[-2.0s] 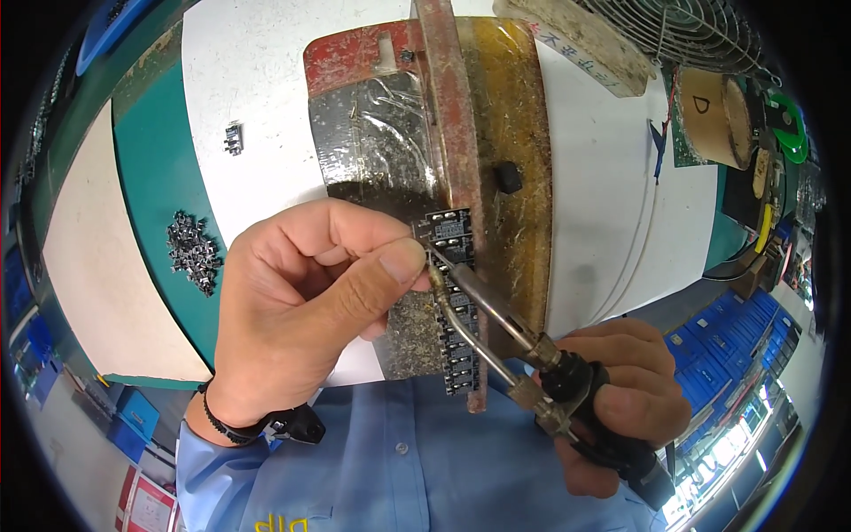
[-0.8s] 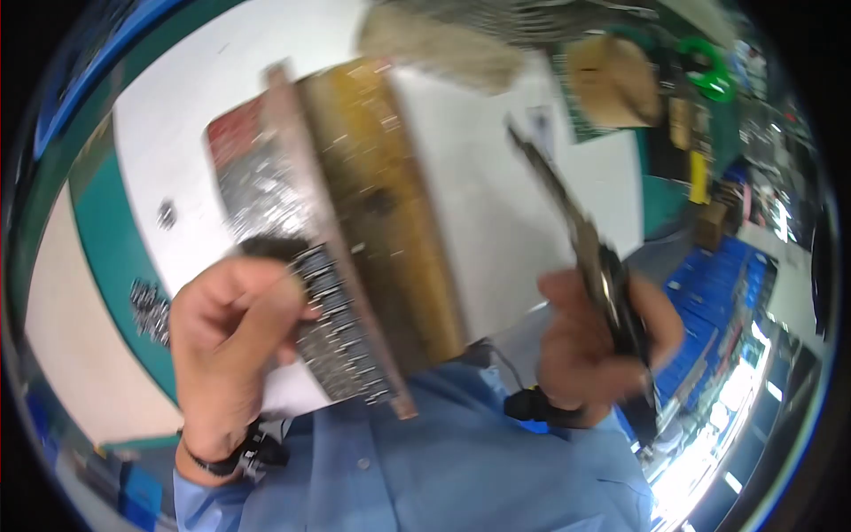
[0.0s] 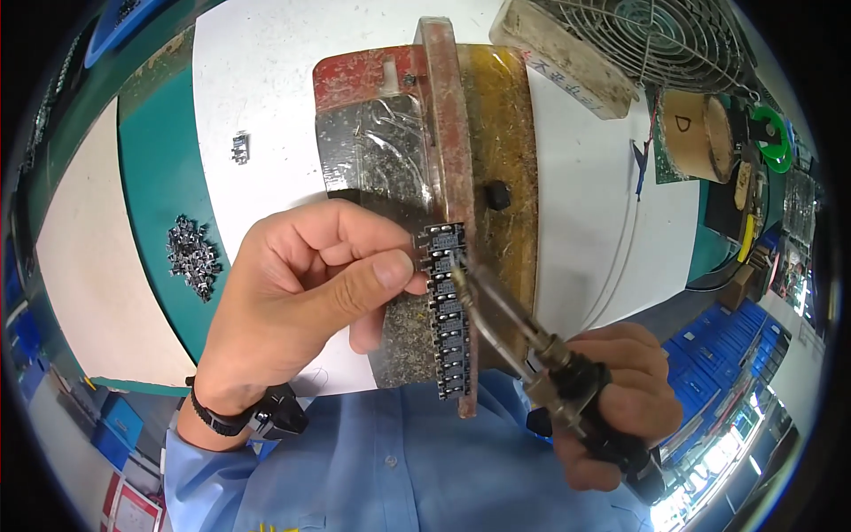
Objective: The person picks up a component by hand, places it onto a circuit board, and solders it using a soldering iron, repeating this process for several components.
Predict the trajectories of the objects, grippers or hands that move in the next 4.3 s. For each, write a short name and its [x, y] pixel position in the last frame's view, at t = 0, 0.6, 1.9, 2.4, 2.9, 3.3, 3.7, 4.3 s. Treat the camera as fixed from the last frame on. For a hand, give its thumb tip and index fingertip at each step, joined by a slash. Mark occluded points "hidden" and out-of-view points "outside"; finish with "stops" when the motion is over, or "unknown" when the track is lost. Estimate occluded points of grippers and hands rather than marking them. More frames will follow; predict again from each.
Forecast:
soldering iron with solder feed tube: [572, 376] [559, 375] [577, 321] [538, 274] [600, 296] [725, 231] [590, 381] [563, 376]
left hand: [395, 259]/[403, 259] [412, 265]/[414, 263] [415, 250]/[403, 262] [386, 227]/[404, 246] [398, 229]/[411, 246] [372, 247]/[382, 257] [402, 252]/[409, 253] [417, 260]/[418, 257]
right hand: [576, 507]/[614, 392] [562, 457]/[601, 394] [519, 416]/[573, 376] [460, 395]/[509, 360] [518, 396]/[612, 339] [721, 239]/[732, 212] [589, 505]/[632, 393] [575, 489]/[613, 387]

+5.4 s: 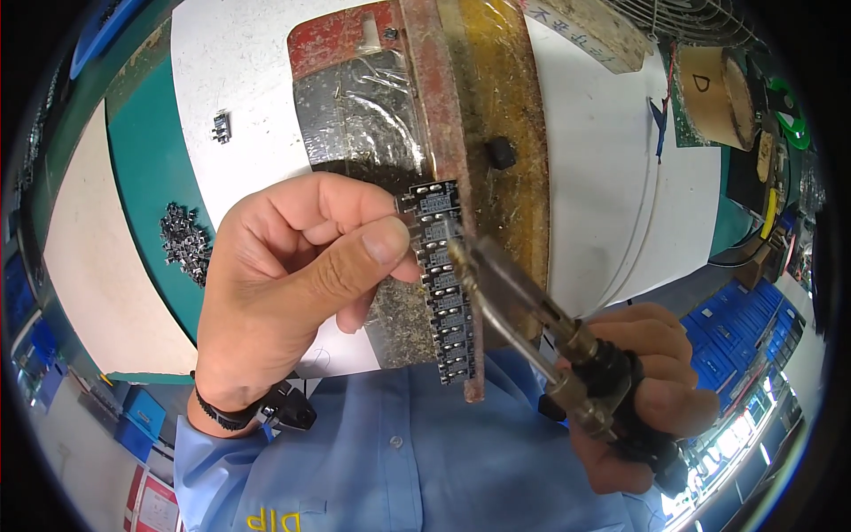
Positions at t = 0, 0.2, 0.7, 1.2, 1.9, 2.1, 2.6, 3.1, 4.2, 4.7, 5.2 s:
soldering iron with solder feed tube: [601, 366] [594, 304] [524, 263] [531, 260] [634, 347] [593, 343] [612, 381] [464, 366] [472, 337] [496, 325] [474, 359]
small black and silver switch component: [412, 233] [410, 231] [432, 224] stops
small black and silver switch component: hidden hidden hidden hidden hidden hidden [174, 248] [399, 411] [415, 409] [426, 414] [407, 408]
left hand: [396, 220]/[393, 222] [394, 226]/[390, 223] [369, 199]/[391, 222] [363, 192]/[395, 218] [266, 323]/[278, 297] [190, 315]/[185, 304] [174, 268]/[163, 260] [370, 407]/[401, 402] [395, 407]/[415, 397] [415, 397]/[407, 392] [382, 419]/[379, 397]
right hand: [581, 491]/[657, 386] [505, 439]/[608, 367] [446, 374]/[493, 363] [453, 361]/[504, 342] [551, 434]/[595, 411] [530, 437]/[584, 386] [543, 475]/[604, 421] [406, 417]/[460, 462] [433, 413]/[493, 436] [466, 420]/[492, 406] [439, 441]/[499, 459]

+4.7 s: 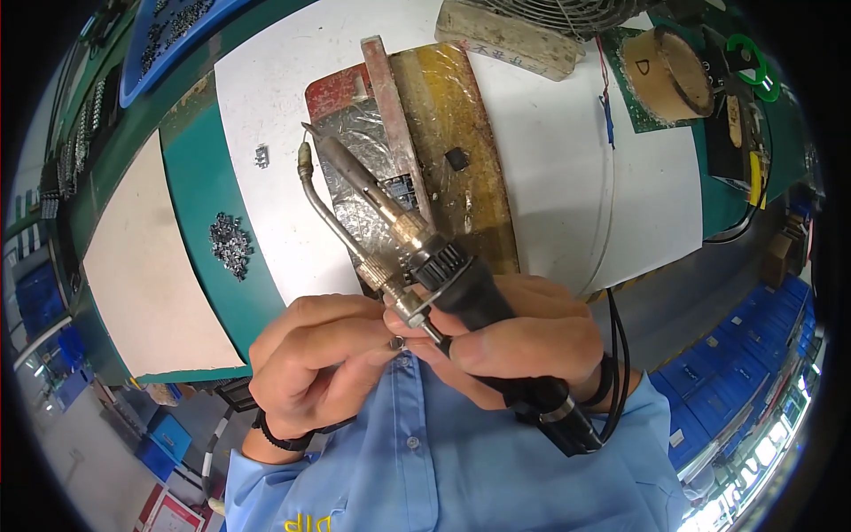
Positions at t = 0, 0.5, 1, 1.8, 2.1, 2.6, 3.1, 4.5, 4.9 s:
soldering iron with solder feed tube: [440, 265] [428, 293] [490, 222] [517, 232] [554, 237] [527, 327] [509, 322] [509, 269] [467, 237]
small black and silver switch component: [396, 343] [387, 351] [374, 246] [394, 239] [395, 236] [394, 234] [394, 233] [399, 233] [392, 226]
left hand: [394, 340]/[383, 327] [367, 358]/[366, 339] [356, 248]/[360, 248] [380, 238]/[383, 234] [377, 233]/[384, 232] [377, 228]/[385, 231] [385, 231]/[382, 231] [383, 230]/[389, 233] [353, 194]/[382, 237]
right hand: [432, 357]/[434, 318] [413, 382]/[448, 375] [447, 322]/[490, 288] [463, 330]/[508, 286] [494, 375]/[546, 300] [524, 447]/[566, 345] [516, 452]/[547, 341] [471, 398]/[507, 315] [420, 343]/[447, 300]

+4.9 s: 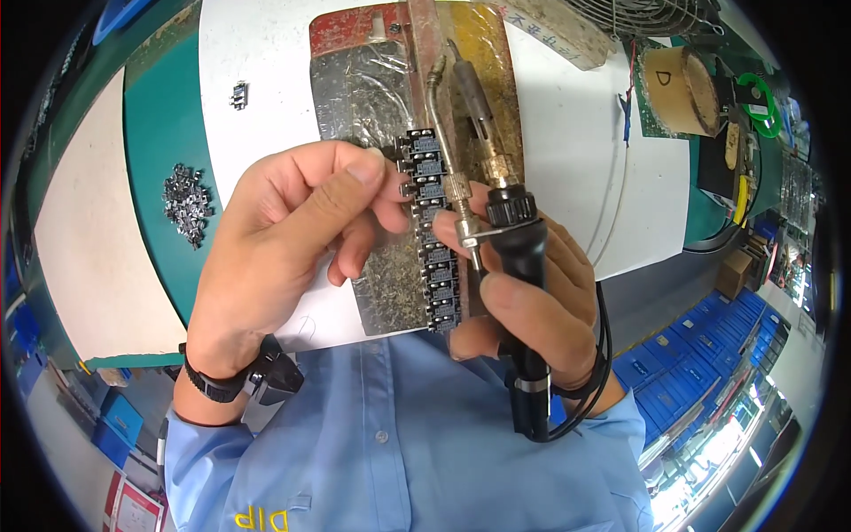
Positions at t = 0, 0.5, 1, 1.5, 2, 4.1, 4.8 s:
soldering iron with solder feed tube: [512, 213] [572, 250] [590, 297] [455, 269] [466, 274] [562, 328] [547, 328]
small black and silver switch component: hidden hidden [197, 230] [394, 344] [414, 346] [413, 221] [416, 220]
left hand: [366, 145]/[391, 202] [180, 250]/[177, 264] [198, 243]/[185, 261] [360, 321]/[393, 338] [387, 331]/[401, 336] [392, 217]/[400, 220] [396, 217]/[401, 220]
right hand: [439, 335]/[489, 285] [512, 380]/[572, 329] [521, 421]/[586, 359] [392, 371]/[448, 372] [438, 379]/[447, 375] [572, 449]/[612, 339] [568, 456]/[595, 344]

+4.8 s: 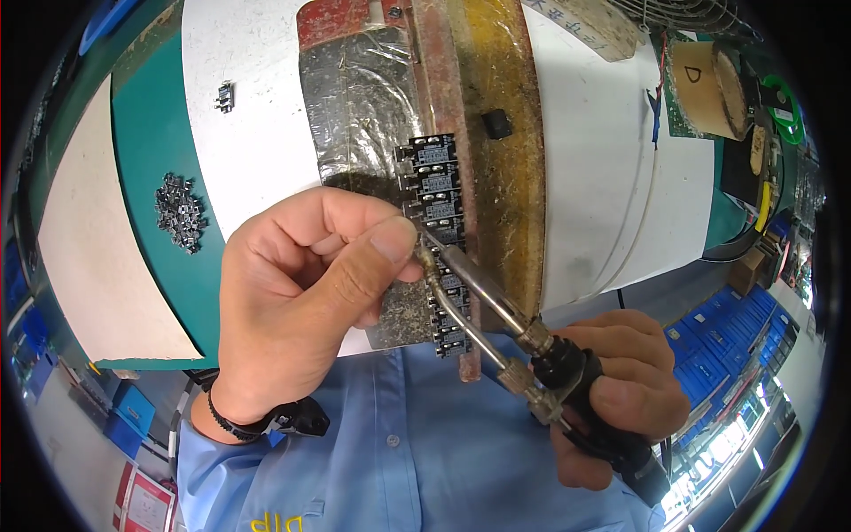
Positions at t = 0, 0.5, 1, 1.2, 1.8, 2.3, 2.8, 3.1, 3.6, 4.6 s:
soldering iron with solder feed tube: [560, 363] [570, 374] [559, 371] [601, 367] [758, 212] [590, 375] [557, 364] [557, 363] [561, 372] [574, 270]
right hand: [567, 497]/[610, 387] [583, 492]/[616, 399] [570, 479]/[611, 395] [609, 487]/[660, 382] [757, 208]/[764, 186] [579, 511]/[637, 397] [556, 508]/[604, 391] [557, 488]/[615, 390] [564, 471]/[614, 395] [484, 422]/[575, 375]

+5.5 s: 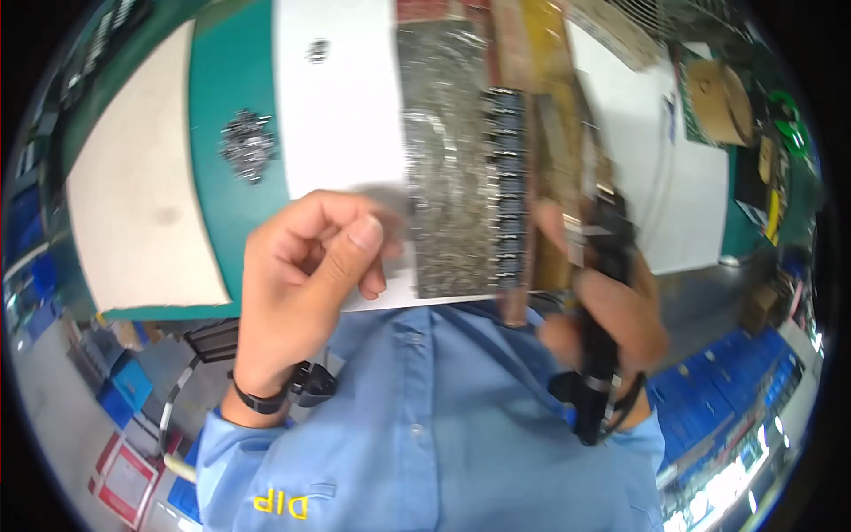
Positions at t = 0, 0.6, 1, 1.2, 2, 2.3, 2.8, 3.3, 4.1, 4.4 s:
soldering iron with solder feed tube: [608, 223] [641, 276] [600, 313] [648, 315] [645, 301] [605, 284] [647, 276] [634, 276] [478, 253] [473, 243]
left hand: [354, 208]/[372, 212] [226, 134]/[215, 134] [244, 128]/[236, 124] [250, 124]/[237, 121] [251, 114]/[230, 115] [233, 113]/[220, 126] [197, 114]/[204, 81] [240, 126]/[239, 112] [377, 260]/[382, 273] [383, 261]/[404, 277]
right hand: [507, 326]/[569, 275] [563, 400]/[623, 336] [555, 355]/[601, 321] [565, 380]/[637, 373] [567, 386]/[635, 351] [541, 391]/[589, 331] [576, 405]/[632, 323] [579, 405]/[636, 330] [438, 335]/[488, 333] [435, 337]/[467, 337]

